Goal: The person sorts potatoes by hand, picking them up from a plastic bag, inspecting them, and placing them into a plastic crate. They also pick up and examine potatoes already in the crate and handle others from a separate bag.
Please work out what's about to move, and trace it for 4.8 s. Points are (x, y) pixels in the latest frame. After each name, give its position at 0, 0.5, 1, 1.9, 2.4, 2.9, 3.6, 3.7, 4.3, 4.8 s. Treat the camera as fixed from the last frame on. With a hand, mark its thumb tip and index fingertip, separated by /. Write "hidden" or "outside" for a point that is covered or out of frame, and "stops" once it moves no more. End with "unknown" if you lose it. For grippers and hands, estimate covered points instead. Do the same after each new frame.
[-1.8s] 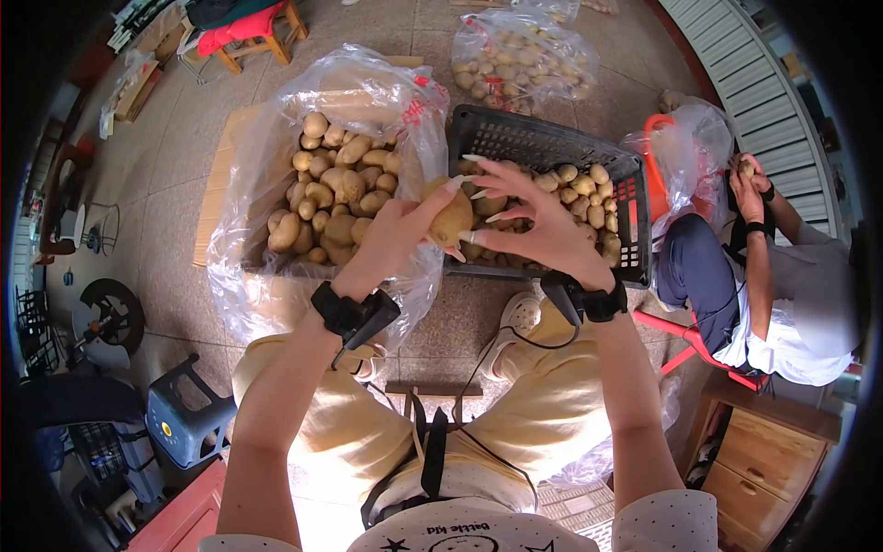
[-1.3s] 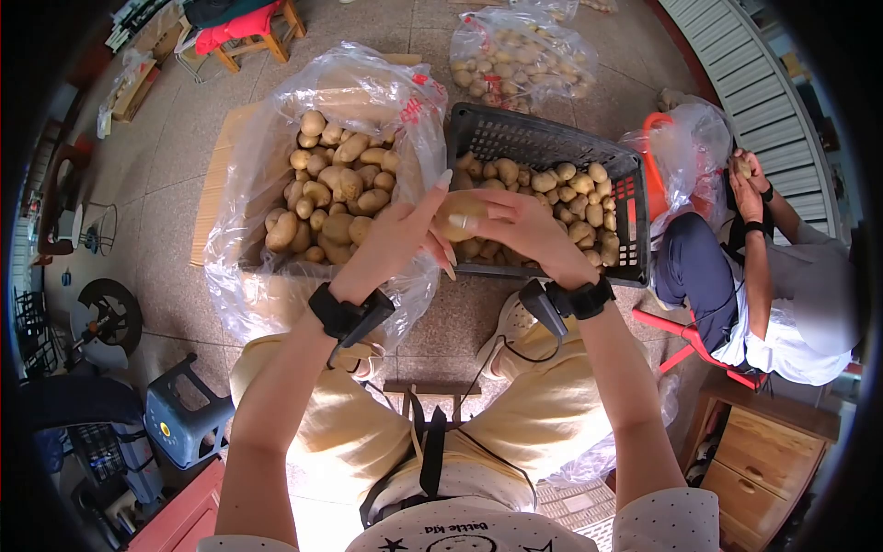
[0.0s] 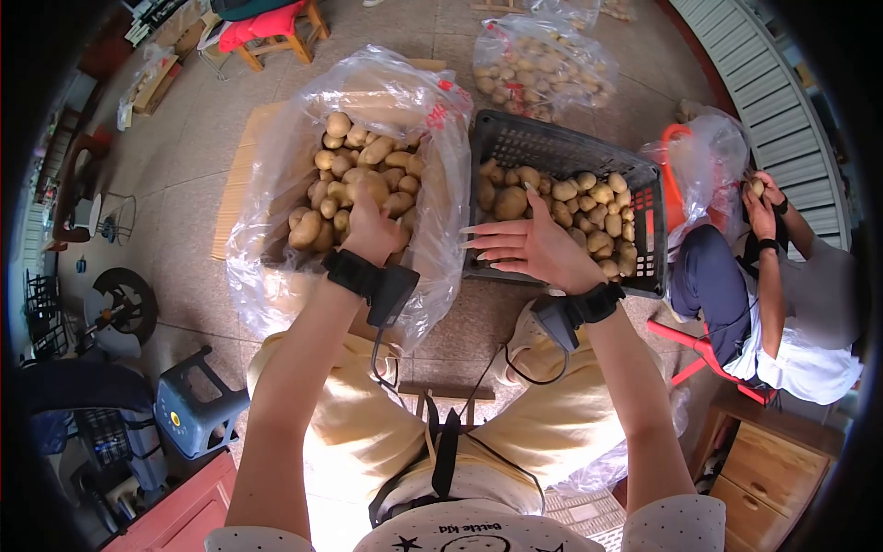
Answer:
oblong yellow-brown potato: (367, 188) (350, 194) stops
left hand: (375, 181)/(385, 186) (545, 271)/(563, 265) (647, 401)/(672, 378) (600, 380)/(639, 347) (578, 303)/(646, 277) (462, 279)/(488, 257) (481, 323)/(478, 320) (481, 318)/(478, 315) (480, 309)/(476, 306) (472, 293)/(472, 293)
right hand: (531, 187)/(476, 233) (546, 178)/(505, 207) (527, 184)/(491, 219) (532, 182)/(496, 216) (525, 194)/(504, 217) (575, 218)/(579, 227) (611, 232)/(612, 233) (617, 235)/(617, 230) (608, 246)/(617, 221) (606, 243)/(621, 230)

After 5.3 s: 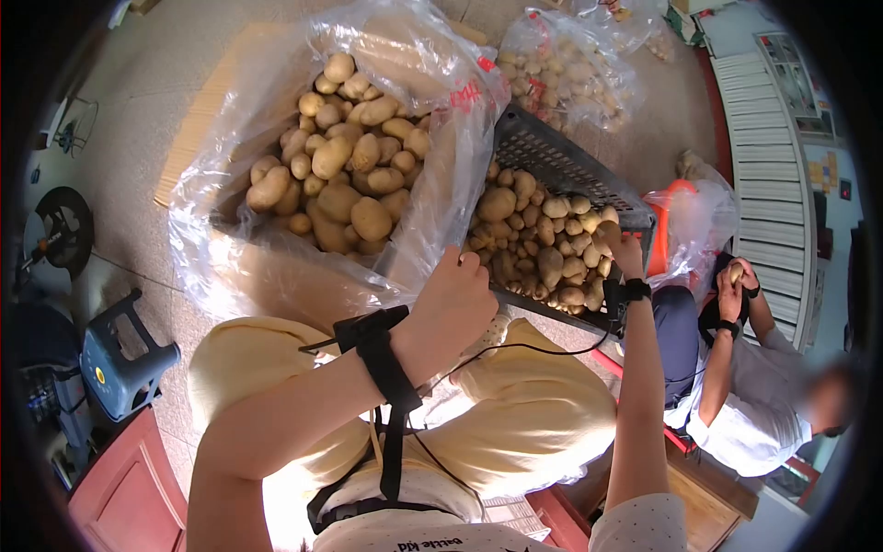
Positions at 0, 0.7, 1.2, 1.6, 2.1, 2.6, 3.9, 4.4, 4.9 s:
large oval tan potato: (607, 236) (566, 252) (510, 258) (545, 237) (536, 241) (559, 227) (567, 226) (564, 233) (549, 229)
left hand: (467, 306)/(463, 305) (429, 307)/(434, 297) (429, 309)/(429, 304) (432, 309)/(435, 304) (448, 321)/(455, 315) (449, 330)/(445, 326) (444, 324)/(445, 322) stops
right hand: (599, 236)/(608, 242) (609, 258)/(569, 233) (532, 291)/(507, 249) (596, 227)/(531, 241) (583, 230)/(526, 240) (608, 230)/(560, 222) (564, 262)/(570, 207) (555, 283)/(577, 202) (537, 281)/(560, 203)

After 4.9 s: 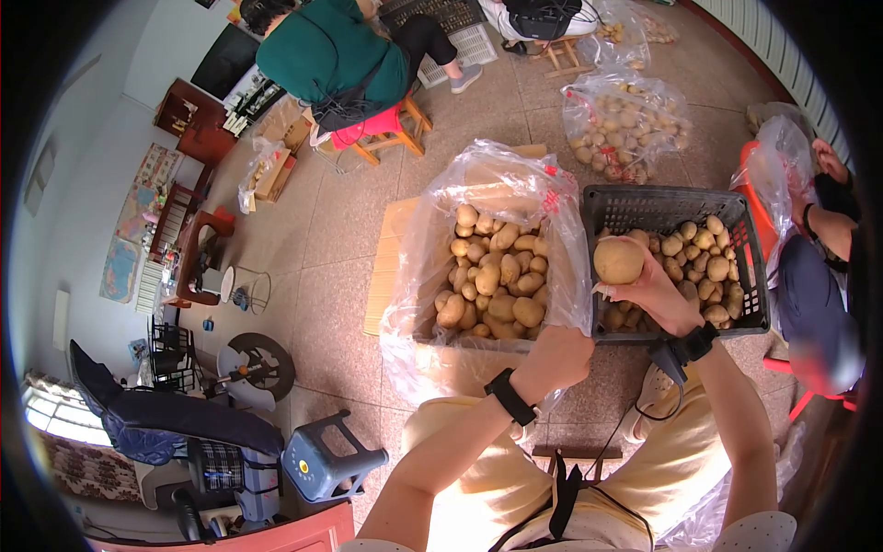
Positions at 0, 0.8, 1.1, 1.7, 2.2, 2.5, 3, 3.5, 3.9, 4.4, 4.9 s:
large oval tan potato: (618, 261) (591, 297) (566, 290) (498, 309) (491, 332) stops
large rounded tan potato: hidden hidden hidden hidden hidden hidden hidden hidden hidden (635, 260) (611, 294)
left hand: (580, 357)/(576, 356) (603, 317)/(584, 281) (572, 280)/(561, 289) (502, 313)/(481, 311) (608, 357)/(604, 353) (609, 404)/(604, 403) (607, 375)/(605, 371) (610, 373)/(612, 362) (606, 369)/(610, 357) (605, 305)/(595, 261) (603, 316)/(592, 277)
right hand: (612, 294)/(612, 240) (607, 282)/(586, 307) (612, 277)/(591, 318) (631, 271)/(613, 293) (696, 254)/(699, 266) (722, 273)/(722, 280) (714, 278)/(726, 260) (705, 278)/(721, 256) (700, 272)/(720, 250) (638, 257)/(642, 252) (620, 273)/(602, 300)

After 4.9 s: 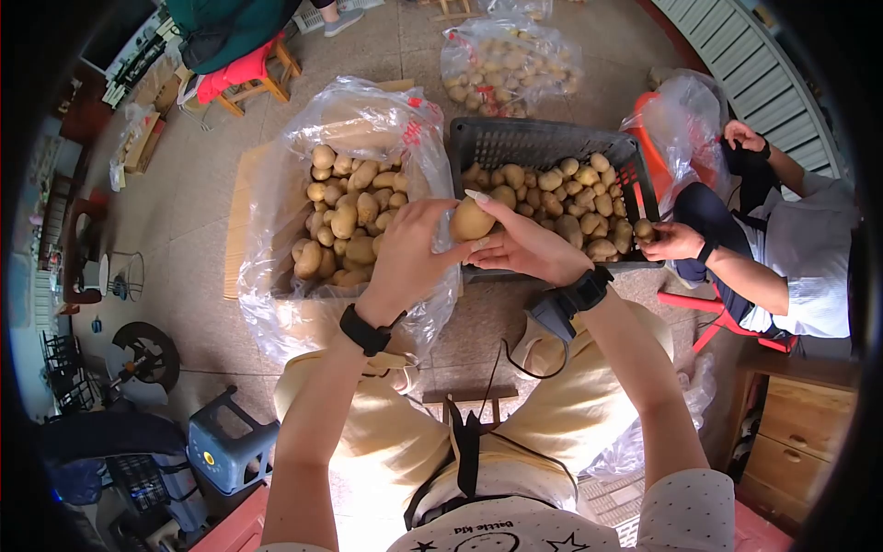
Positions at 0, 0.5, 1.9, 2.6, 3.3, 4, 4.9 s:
large rounded tan potato: (473, 218) (447, 212) (463, 228) (354, 204) (311, 218) (314, 199) (314, 199)
left hand: (468, 247)/(453, 204) (442, 200)/(446, 212) (476, 272)/(461, 187) (366, 227)/(347, 178) (307, 241)/(305, 206) (485, 287)/(481, 280) (494, 295)/(488, 278)
right hand: (485, 197)/(466, 229) (484, 218)/(490, 221) (486, 200)/(446, 229) (496, 192)/(458, 235) (494, 191)/(463, 227) (613, 179)/(618, 181) (590, 235)/(599, 212)

